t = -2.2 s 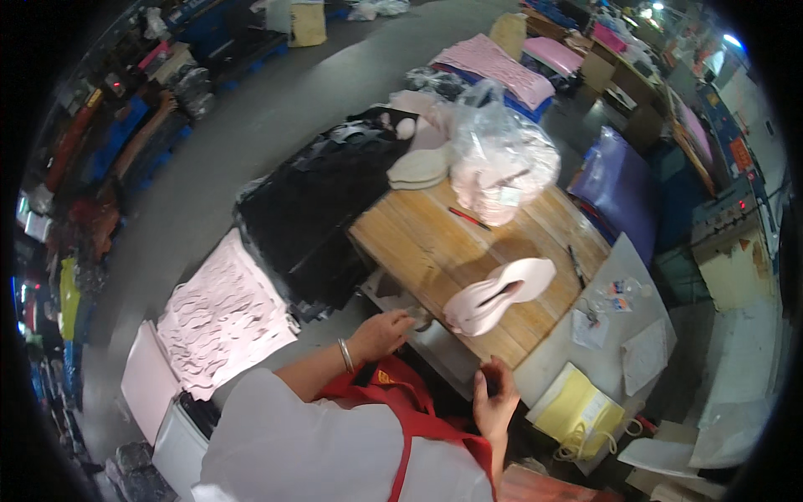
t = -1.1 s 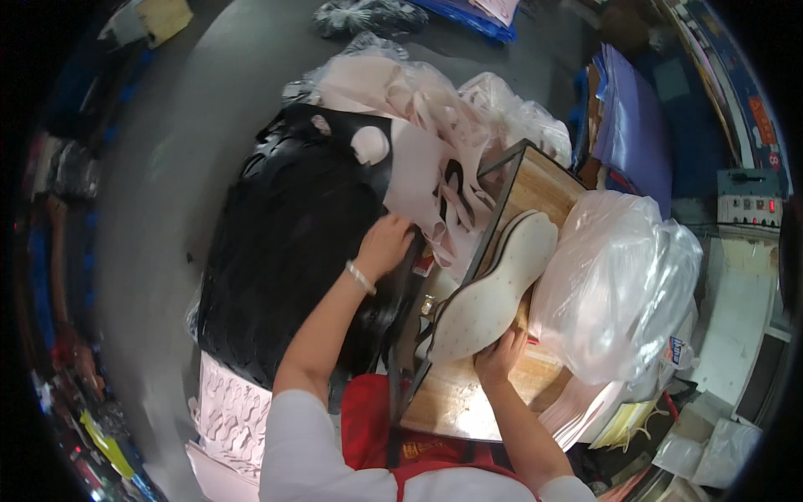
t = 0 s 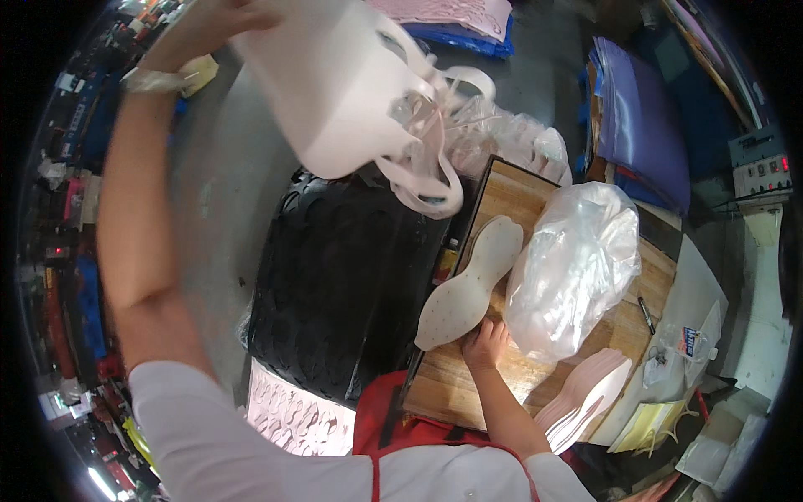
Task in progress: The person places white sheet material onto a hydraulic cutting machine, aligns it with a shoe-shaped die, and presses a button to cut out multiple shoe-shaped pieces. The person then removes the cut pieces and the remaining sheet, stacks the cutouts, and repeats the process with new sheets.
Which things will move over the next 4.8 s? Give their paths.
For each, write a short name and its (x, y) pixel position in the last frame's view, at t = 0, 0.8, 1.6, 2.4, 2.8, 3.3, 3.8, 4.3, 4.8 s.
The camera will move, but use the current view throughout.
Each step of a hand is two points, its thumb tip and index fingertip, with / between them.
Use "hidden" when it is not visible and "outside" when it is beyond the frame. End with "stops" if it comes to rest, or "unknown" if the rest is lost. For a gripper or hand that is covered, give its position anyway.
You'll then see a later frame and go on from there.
pale pink partly cut sheet: (361, 100) outside outside outside (372, 490) (394, 496) (386, 487) (363, 488) outside
left hand: (259, 31)/(268, 32) outside outside outside outside outside outside outside outside
right hand: (473, 331)/(480, 318) (455, 360)/(455, 355) (357, 443)/(360, 441) (353, 360)/(366, 362) (351, 360)/(367, 357) (357, 353)/(366, 358) (373, 394)/(377, 400) outside outside

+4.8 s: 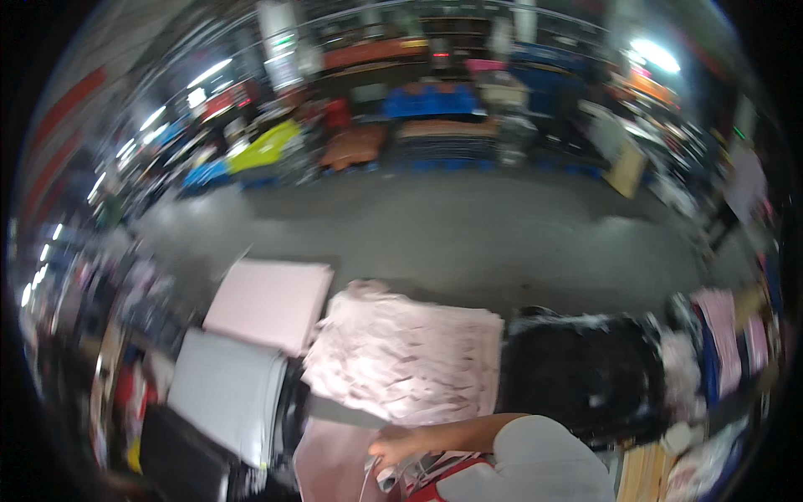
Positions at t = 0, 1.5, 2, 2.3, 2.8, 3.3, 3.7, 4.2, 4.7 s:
pale pink partly cut sheet: (349, 464) (184, 402) (193, 426) stops
left hand: outside (161, 475)/(155, 477) outside outside unknown
right hand: (375, 469)/(382, 457) (128, 376)/(125, 372) (285, 440)/(286, 439) (224, 492)/(223, 490) outside unknown

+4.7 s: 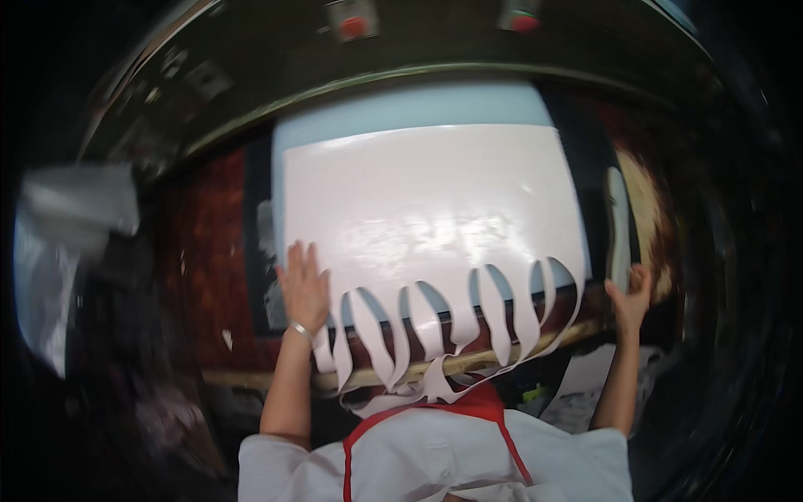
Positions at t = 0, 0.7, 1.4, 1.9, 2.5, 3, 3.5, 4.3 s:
pale pink partly cut sheet: (433, 264) (433, 264) (433, 264) (410, 278) (452, 161) (440, 140) (422, 147) (426, 116)
shoe-shaped cutting die: (617, 232) (335, 220) (357, 239) hidden hidden (362, 112) (401, 79) (427, 62)
left hand: (320, 273)/(308, 245) (337, 287)/(312, 260) (296, 295)/(289, 270) (281, 310)/(277, 320) (319, 164)/(318, 177) (312, 208)/(303, 222) (317, 224)/(311, 235) (299, 158)/(297, 175)
right hand: (602, 281)/(627, 261) (357, 277)/(361, 239) (473, 214)/(507, 185) (584, 151)/(635, 155) (576, 166)/(590, 159) (377, 151)/(385, 102) (428, 124)/(440, 78) outside

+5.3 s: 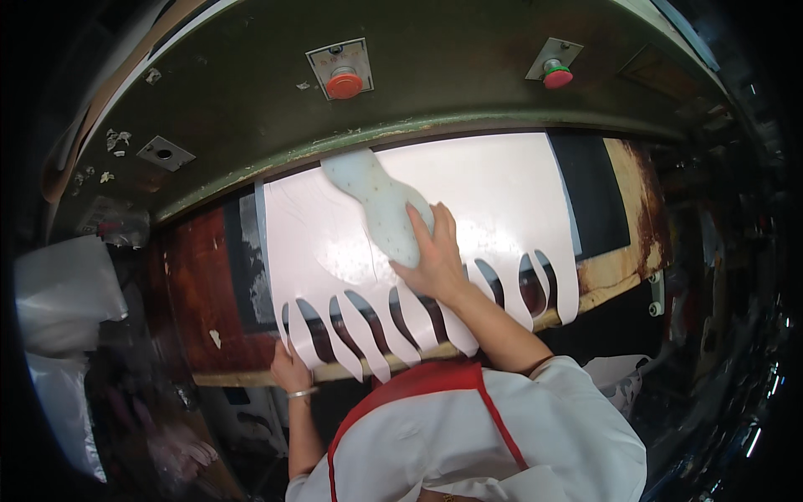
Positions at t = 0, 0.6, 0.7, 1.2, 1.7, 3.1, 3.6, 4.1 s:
pale pink partly cut sheet: (417, 270) (421, 277) (422, 275) (413, 248) (418, 238) (406, 281) (400, 247) (374, 220)
shoe-shaped cutting die: (380, 201) (457, 216) (455, 210) (471, 169) (471, 169) (494, 189) (596, 232) (596, 232)
left hand: (290, 337)/(290, 342) (314, 369)/(308, 368) (314, 367)/(307, 367) (279, 313)/(279, 320) (264, 292)/(272, 308) (307, 376)/(297, 369) (264, 305)/(267, 311) (240, 276)/(243, 277)
right hand: (398, 267)/(410, 207) (485, 282)/(508, 231) (483, 275)/(506, 220) (522, 74)/(587, 64) (554, 189)/(559, 193) (523, 246)/(547, 192) (499, 71)/(563, 48) (498, 169)/(514, 172)

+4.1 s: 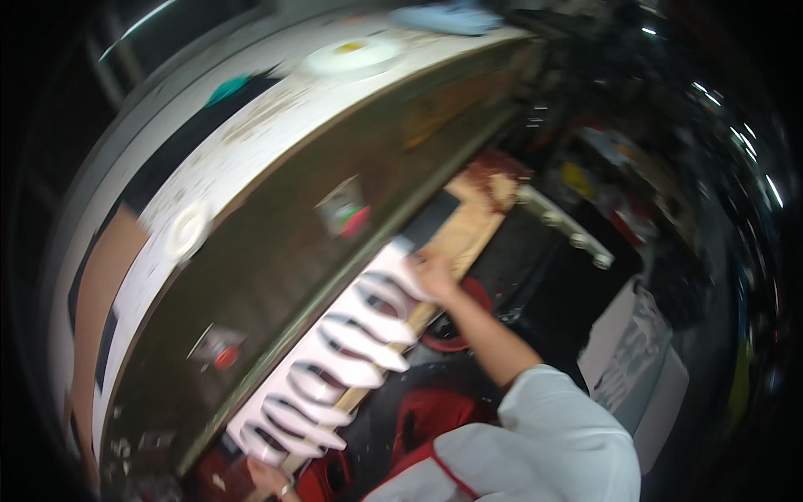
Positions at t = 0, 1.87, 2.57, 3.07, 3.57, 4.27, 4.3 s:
pale pink partly cut sheet: (326, 351) (376, 400) (375, 412) (367, 422) (395, 437) stops
bunch of pale pink shoe-shaped cutouts: hidden (428, 356) (202, 478) (375, 406) (324, 464) (245, 483) outside
left hand: (249, 453)/(250, 450) (452, 362)/(439, 334) outside/(174, 496) (432, 398)/(410, 384) (372, 437)/(336, 446) (235, 494)/(233, 465) outside/(217, 483)
right hand: (401, 258)/(414, 250) (479, 330)/(481, 304) (472, 334)/(471, 312) (476, 332)/(479, 310) (469, 374)/(469, 355) (444, 385)/(441, 367) (446, 388)/(444, 372)

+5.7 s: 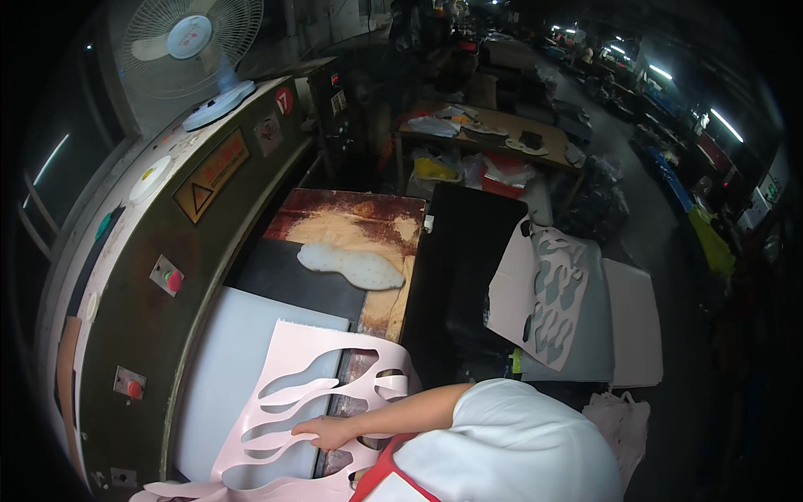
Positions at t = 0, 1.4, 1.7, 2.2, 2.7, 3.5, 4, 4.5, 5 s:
pale pink partly cut sheet: (307, 420) (316, 454) (316, 454) (316, 454) (320, 451) (330, 468) outside outside (638, 479)
bunch of pale pink shoe-shaped cutouts: (188, 492) outside outside outside outside outside outside outside hidden
left hand: (169, 500)/(171, 482) outside/(303, 500) outside/(314, 494) outside outside outside outside (696, 486)/(694, 490) (562, 373)/(556, 369)
right hand: (316, 441)/(292, 433) (344, 482)/(306, 468) (322, 490)/(292, 473) outside (332, 416)/(314, 403) (301, 371)/(292, 356) (298, 465)/(285, 459) outside (586, 485)/(582, 485)

